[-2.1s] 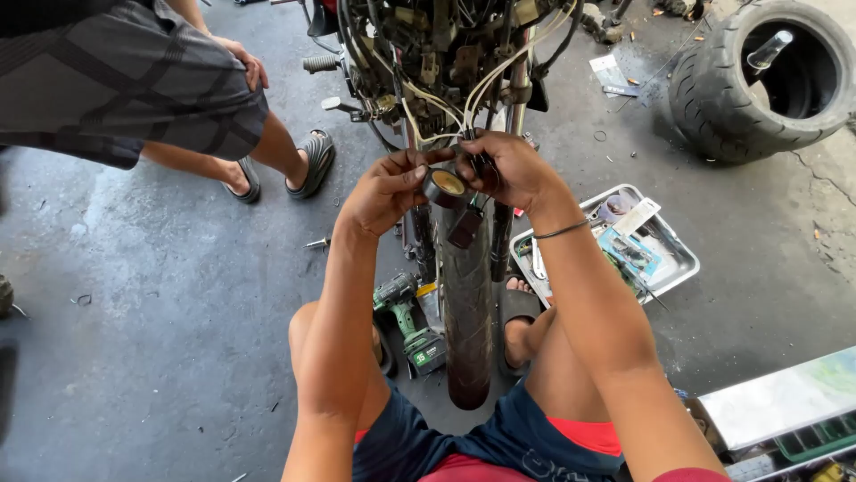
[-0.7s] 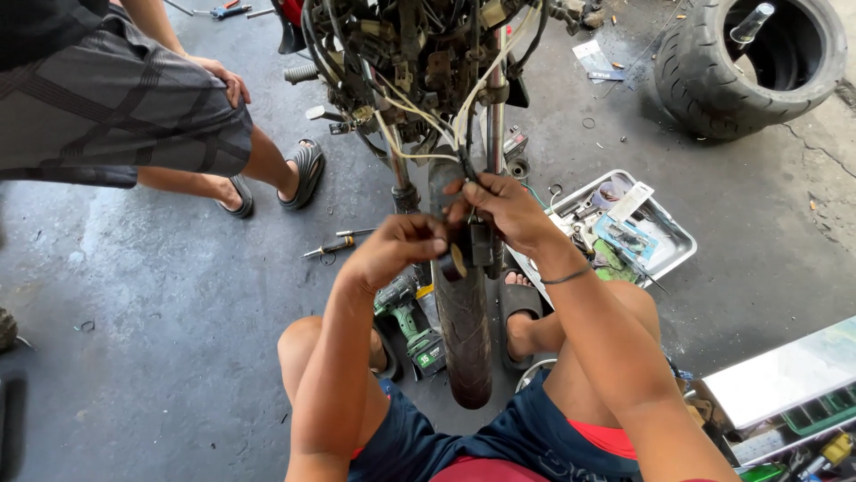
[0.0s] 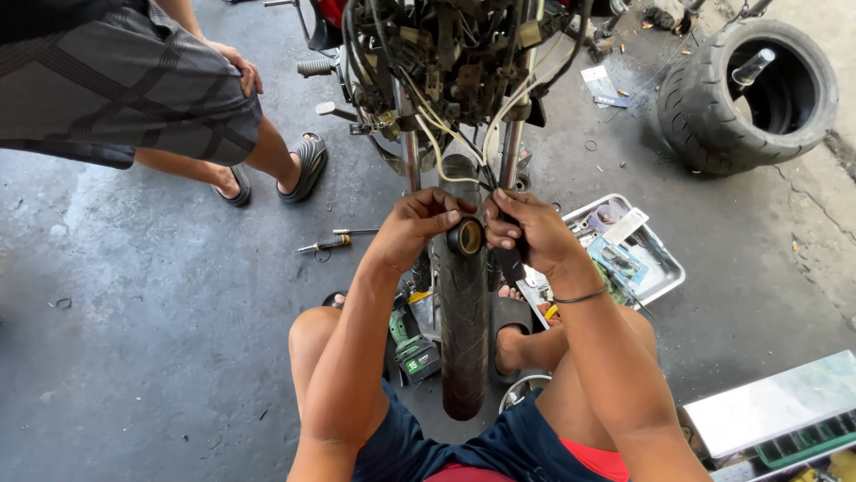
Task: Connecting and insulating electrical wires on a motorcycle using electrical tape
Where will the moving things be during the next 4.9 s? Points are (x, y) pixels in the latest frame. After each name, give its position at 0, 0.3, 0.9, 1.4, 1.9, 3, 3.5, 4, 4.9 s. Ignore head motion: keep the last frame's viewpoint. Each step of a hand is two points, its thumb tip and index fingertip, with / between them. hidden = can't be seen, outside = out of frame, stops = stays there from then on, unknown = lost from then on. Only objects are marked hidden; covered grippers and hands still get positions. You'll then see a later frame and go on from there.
roll of black electrical tape: (465, 237) (478, 222) (466, 203) (479, 192) (475, 185) (484, 176) (493, 176) (497, 176) hidden
black relay box with attached wires: (510, 262) (510, 262) (510, 250) (491, 247) (486, 256) (484, 245) (491, 244) (493, 233) (503, 249)
left hand: (458, 213)/(457, 210) (467, 193)/(466, 191) (460, 182)/(455, 179) (458, 175)/(460, 179) (452, 184)/(459, 191) (461, 166)/(476, 169) (464, 174)/(481, 178) (468, 175)/(465, 165) (473, 173)/(473, 174)
right hand: (498, 191)/(494, 217) (503, 190)/(505, 218) (489, 187)/(486, 214) (480, 186)/(474, 215) (475, 192)/(464, 216) (464, 189)/(483, 174) (476, 173)/(490, 187) (489, 173)/(480, 165) (491, 180)/(485, 196)

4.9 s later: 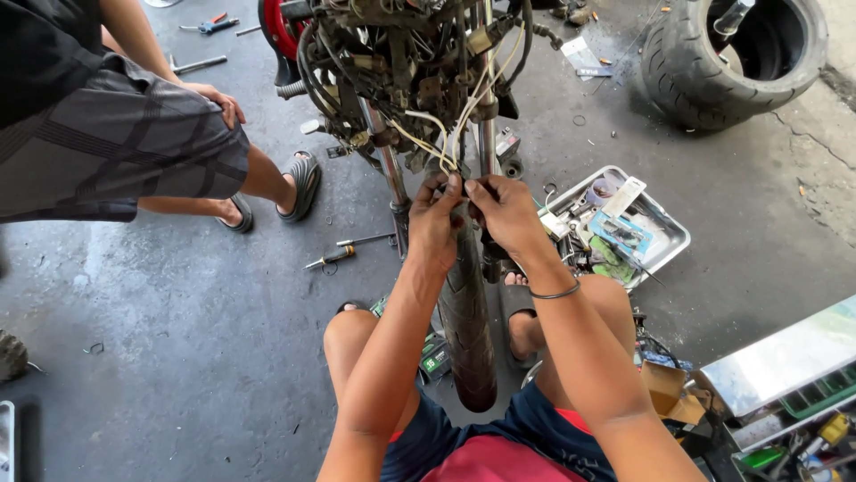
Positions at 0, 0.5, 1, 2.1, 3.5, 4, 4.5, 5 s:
roll of black electrical tape: hidden hidden (486, 197) (446, 182) (415, 166) (405, 156) (419, 184) (434, 196)
black relay box with attached wires: (492, 245) (489, 231) hidden hidden hidden hidden hidden (407, 224)
left hand: (452, 177)/(453, 176) (463, 186)/(464, 194) (453, 190)/(452, 193) (433, 197)/(401, 151) (423, 185)/(407, 148) (419, 158)/(409, 149) (447, 203)/(401, 153) (431, 188)/(416, 181)
right hand: (470, 181)/(468, 196) (479, 173)/(479, 184) (477, 184)/(474, 182) (452, 186)/(467, 210) (437, 158)/(447, 152) (441, 164)/(442, 152) (438, 164)/(451, 154) (430, 166)/(429, 154)

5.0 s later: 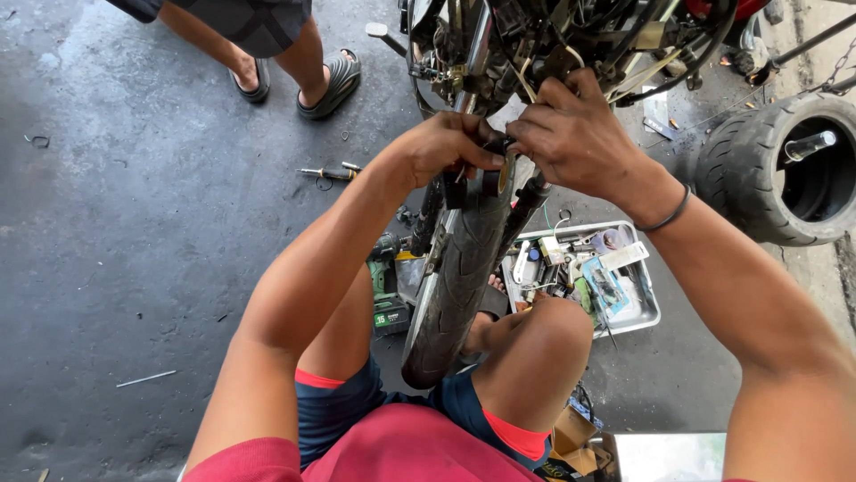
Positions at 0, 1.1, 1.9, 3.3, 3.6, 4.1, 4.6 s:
roll of black electrical tape: (496, 174) (490, 123) (482, 155) (482, 127) (476, 126) (463, 161) (475, 136)
left hand: (498, 165)/(488, 150) (505, 157)/(483, 101) (497, 192)/(495, 158) (481, 154)/(474, 104) (499, 138)/(499, 113) (497, 176)/(488, 122) (491, 157)/(485, 122)
right hand: (510, 142)/(517, 130) (512, 156)/(517, 135) (509, 145)/(514, 133) (501, 159)/(518, 141) (494, 159)/(506, 143) (497, 155)/(502, 144) (498, 163)/(510, 153)

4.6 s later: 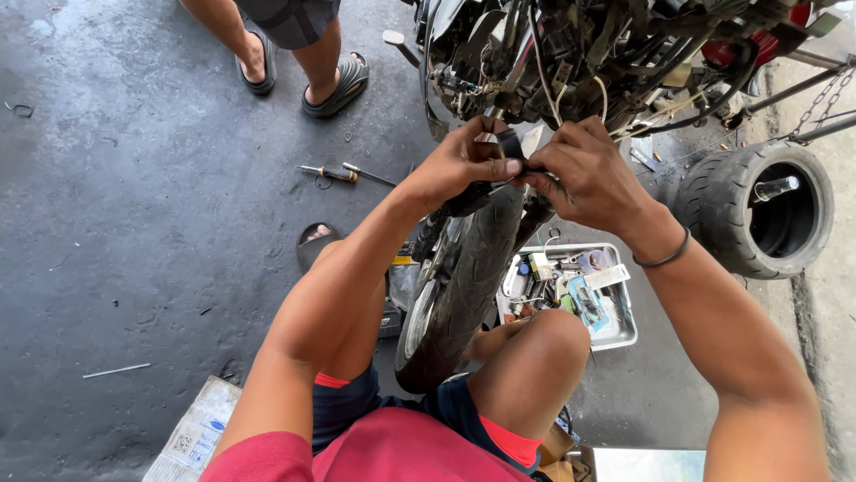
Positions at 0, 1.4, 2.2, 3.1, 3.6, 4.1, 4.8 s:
roll of black electrical tape: (503, 147) (482, 148) (499, 154) (483, 200) (489, 187) (533, 209) (556, 248)
black relay box with attached wires: (467, 199) (465, 193) hidden hidden hidden (544, 247) (576, 267)
left hand: (518, 169)/(512, 136) (497, 172)/(503, 134) (516, 184)/(502, 130) (481, 212)/(483, 173) (513, 199)/(506, 148) (551, 214)/(527, 189) (553, 260)/(554, 256)
right hand: (522, 175)/(533, 167) (521, 172)/(530, 170) (507, 176)/(519, 174) (500, 177)/(511, 179) (503, 184)/(515, 183) (503, 258)/(549, 229) (569, 276)/(580, 253)

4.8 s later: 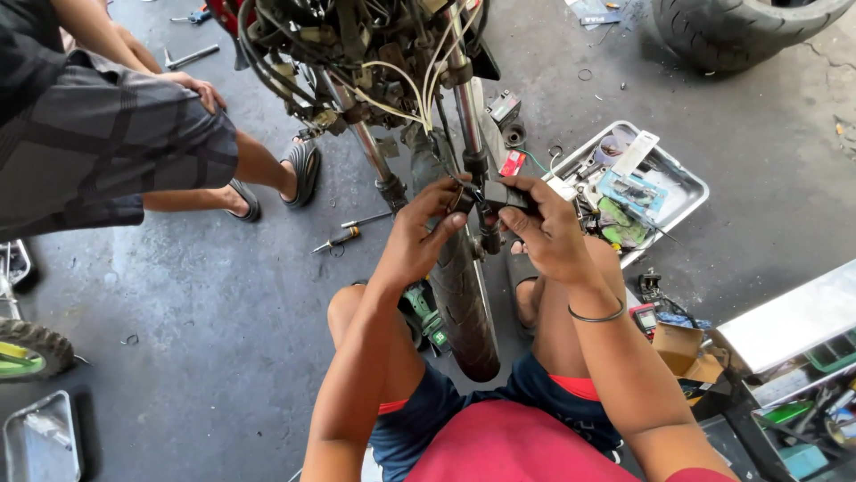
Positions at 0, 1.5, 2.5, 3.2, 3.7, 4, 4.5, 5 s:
roll of black electrical tape: (461, 199) (506, 143) (495, 153) (479, 189) (477, 201) (472, 206) (477, 217) (471, 158)
black relay box with attached wires: (506, 197) (507, 195) (511, 183) (510, 177) (510, 173) (505, 174) (506, 177) (500, 189)
left hand: (464, 212)/(467, 207) (508, 176)/(528, 119) (471, 171)/(517, 137) (472, 218)/(497, 156) (468, 241)/(527, 97) (468, 236)/(516, 111) (475, 205)/(493, 204) (487, 188)/(476, 126)
right hand: (503, 209)/(503, 182) (500, 208)/(508, 173) (505, 198)/(522, 181) (516, 193)/(532, 187) (504, 188)/(525, 149) (498, 192)/(510, 159) (500, 194)/(512, 165) (492, 203)/(504, 172)

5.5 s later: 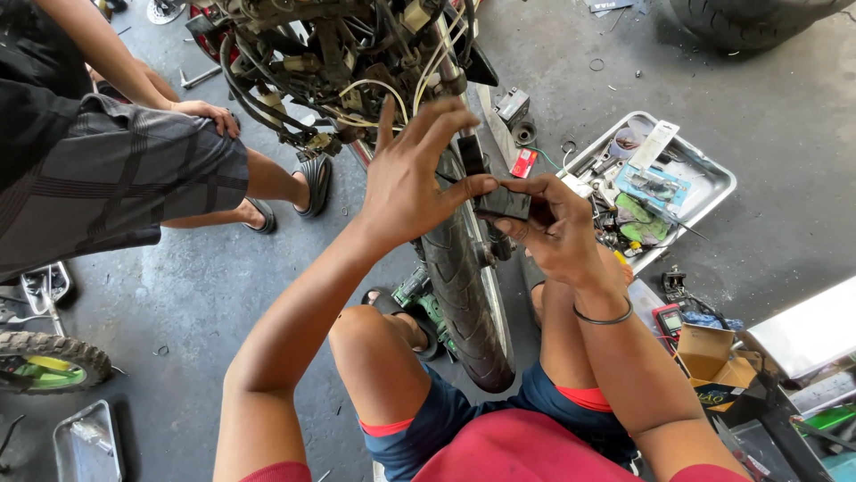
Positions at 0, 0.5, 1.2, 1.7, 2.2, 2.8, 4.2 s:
roll of black electrical tape: (469, 155) (472, 159) (458, 216) (468, 234) (481, 193) (472, 171) (496, 155)
left hand: (499, 181)/(476, 123) (474, 183)/(493, 157) (442, 210)/(494, 189) (475, 225)/(500, 223) (484, 219)/(506, 159) (468, 209)/(493, 146) (506, 177)/(506, 143)
right hand: (501, 222)/(509, 187) (500, 213)/(505, 179) (514, 203)/(517, 176) (510, 204)/(513, 175) (503, 207)/(504, 179) (487, 229)/(488, 193) (499, 220)/(518, 185)

